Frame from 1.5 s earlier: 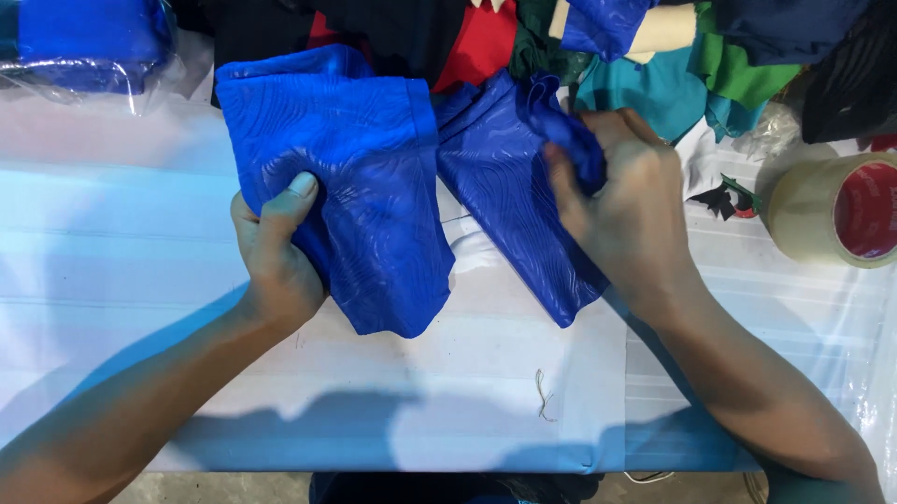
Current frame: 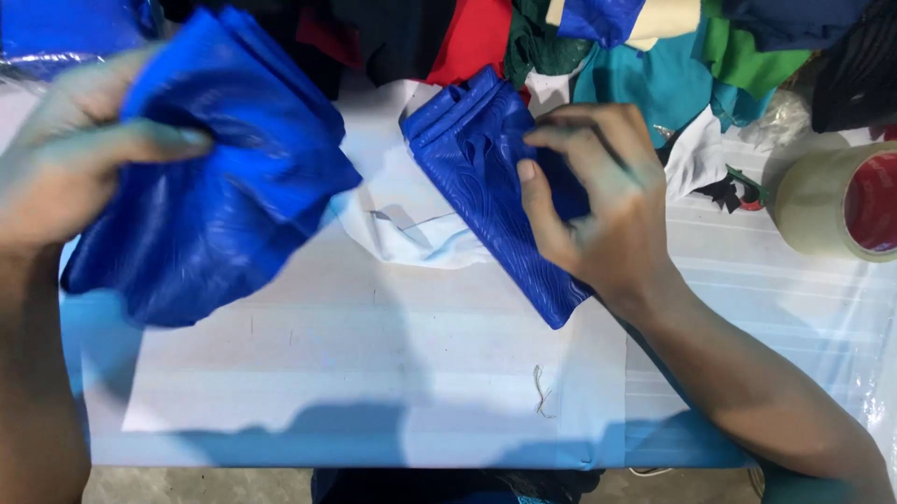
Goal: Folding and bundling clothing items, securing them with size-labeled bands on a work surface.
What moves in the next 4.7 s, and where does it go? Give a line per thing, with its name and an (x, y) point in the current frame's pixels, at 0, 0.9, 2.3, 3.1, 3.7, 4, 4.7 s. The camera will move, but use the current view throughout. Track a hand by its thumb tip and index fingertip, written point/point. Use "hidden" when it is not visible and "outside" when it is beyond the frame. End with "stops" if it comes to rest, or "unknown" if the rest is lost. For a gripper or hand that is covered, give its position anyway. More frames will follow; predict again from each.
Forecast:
bright blue patterned garment: (224, 175) (254, 174) (815, 0) outside stops
folded dark blue patterned garment: (493, 196) (492, 195) (518, 197) (658, 173) (452, 244) (444, 269) (469, 252)
white fabric strip: (418, 238) (418, 238) (308, 210) (500, 179) (634, 118) stops
left hand: (206, 147)/(227, 99) (211, 141)/(207, 60) (452, 253)/(443, 234) (503, 200)/(496, 195) (406, 201)/(413, 145) (399, 227)/(372, 141) (340, 208)/(355, 215)
right hand: (525, 161)/(528, 142) (527, 160)/(547, 118) (691, 19)/(735, 22) (677, 206)/(744, 185) (458, 279)/(519, 188) (503, 248)/(507, 214) (565, 195)/(573, 164)

